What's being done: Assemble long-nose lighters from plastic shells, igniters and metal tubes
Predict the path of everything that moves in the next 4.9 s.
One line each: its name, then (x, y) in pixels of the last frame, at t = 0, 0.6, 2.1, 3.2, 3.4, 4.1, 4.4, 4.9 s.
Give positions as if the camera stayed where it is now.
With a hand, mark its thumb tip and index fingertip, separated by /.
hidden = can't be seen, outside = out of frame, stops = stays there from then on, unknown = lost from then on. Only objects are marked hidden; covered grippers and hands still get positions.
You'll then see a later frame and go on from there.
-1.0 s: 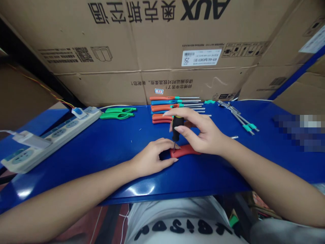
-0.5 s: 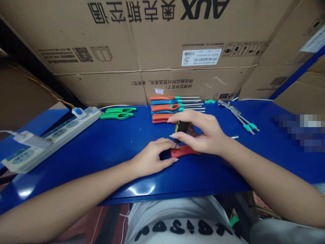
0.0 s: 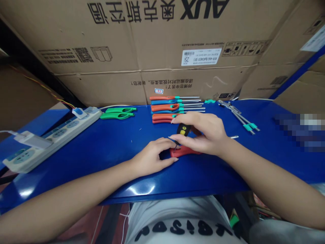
black and yellow screwdriver: (183, 130) hidden (179, 138) (255, 68) (247, 84) (225, 113) stops
red long-nose lighter: (189, 150) (189, 150) (183, 154) (188, 149) (187, 148) (172, 114) stops
left hand: (176, 160)/(179, 151) (178, 160)/(182, 150) (178, 159)/(181, 153) (171, 160)/(178, 142) (170, 152)/(178, 143) (157, 117)/(163, 112) (158, 115)/(162, 112) (158, 114)/(160, 111)
right hand: (173, 139)/(170, 125) (184, 125)/(166, 117) (170, 146)/(165, 131) (235, 83)/(231, 77) (230, 93)/(226, 91) (223, 122)/(215, 116) (212, 119)/(211, 106) (202, 116)/(200, 106)

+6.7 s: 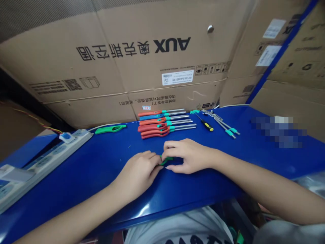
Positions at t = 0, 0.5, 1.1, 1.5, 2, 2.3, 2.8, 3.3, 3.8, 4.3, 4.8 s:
green lighter shell half: (166, 160) (167, 155) (172, 149) (171, 148) (180, 144) (176, 164) (174, 162) (176, 161) (174, 160) (171, 158) (161, 157)
green lighter shell half: (165, 163) (167, 159) (172, 153) (171, 153) (169, 152) (170, 149) (163, 146) stops
metal tube with igniter wires: (222, 125) (222, 125) (222, 125) (222, 125) (222, 125) (222, 125) (222, 125) (222, 125) (223, 125) (220, 117) (191, 117)
left hand: (160, 166)/(161, 168) (163, 162)/(166, 152) (165, 159)/(164, 147) (163, 156)/(162, 143) (162, 157)/(162, 146) (161, 155)/(161, 145) (172, 176)/(173, 160) (166, 170)/(170, 162) (164, 166)/(168, 160) (162, 164)/(164, 159) (149, 162)/(151, 158)
right hand: (170, 167)/(164, 163) (177, 164)/(178, 159) (186, 154)/(187, 149) (184, 153)/(189, 149) (187, 144)/(193, 144) (183, 159)/(192, 156) (181, 145)/(191, 145) (218, 121)/(219, 119) (221, 126)/(219, 124) (217, 117)/(219, 115) (194, 118)/(196, 116)

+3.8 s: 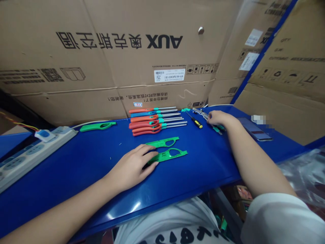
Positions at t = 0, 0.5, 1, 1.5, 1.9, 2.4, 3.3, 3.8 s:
green lighter shell half: (166, 156) (163, 154) (153, 154) stops
metal tube with igniter wires: (211, 123) (209, 115) (183, 113) (162, 130) (167, 143) (167, 144) (170, 151) (169, 151)
left hand: (156, 162)/(160, 156) (154, 161)/(156, 156) (141, 159)/(143, 155) (148, 148)/(141, 138) (146, 148)/(149, 142) (148, 148)/(152, 146) (150, 154)/(153, 153) (151, 154)/(153, 153)
right hand: (210, 124)/(208, 122) (206, 115)/(207, 114) (186, 115)/(187, 114) (174, 131)/(173, 129) (172, 146)/(172, 147) (174, 147)/(175, 146) (176, 152)/(178, 152) (176, 151)/(179, 151)

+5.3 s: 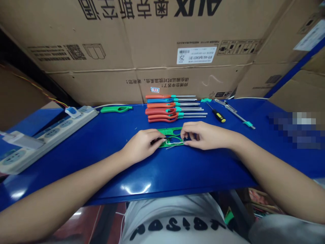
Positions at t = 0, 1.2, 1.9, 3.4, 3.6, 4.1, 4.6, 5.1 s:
left hand: (165, 141)/(166, 140) (166, 140)/(166, 141) (166, 139)/(165, 142) (165, 143)/(163, 145) (164, 147)/(163, 145) (168, 147)/(172, 135) (170, 148)/(174, 138) (168, 149)/(171, 142)
right hand: (186, 143)/(184, 141) (183, 141)/(179, 139) (180, 144)/(177, 145) (178, 144)/(179, 144) (178, 144)/(179, 144) (179, 141)/(180, 143) (178, 140)/(179, 143) (179, 145)/(178, 144)

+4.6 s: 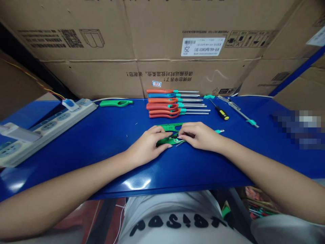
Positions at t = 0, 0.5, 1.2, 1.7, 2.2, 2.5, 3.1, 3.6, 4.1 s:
left hand: (171, 144)/(175, 134) (169, 146)/(173, 139) (169, 145)/(177, 138) (169, 146)/(177, 143) (165, 147)/(178, 142) stops
right hand: (179, 136)/(180, 140) (181, 142)/(180, 140) (187, 145)/(182, 144) (189, 143)/(194, 144) (187, 143)/(182, 141) (186, 143)/(183, 140) (187, 142)/(183, 142) (181, 141)/(184, 140) (186, 139)/(184, 140)

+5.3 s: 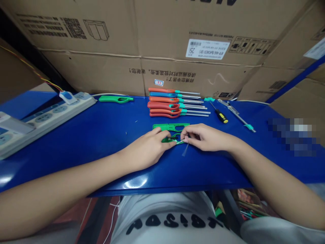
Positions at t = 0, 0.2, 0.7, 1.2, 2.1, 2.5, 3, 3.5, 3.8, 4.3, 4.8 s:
right hand: (184, 141)/(182, 142) (183, 139)/(184, 141) (183, 141)/(185, 141) (183, 141)/(185, 143) (184, 142)/(183, 143) (183, 143)/(184, 142) (184, 142)/(183, 141) (185, 142)/(187, 143) (186, 143)/(185, 147) (187, 141)/(186, 148) (184, 141)/(185, 143)

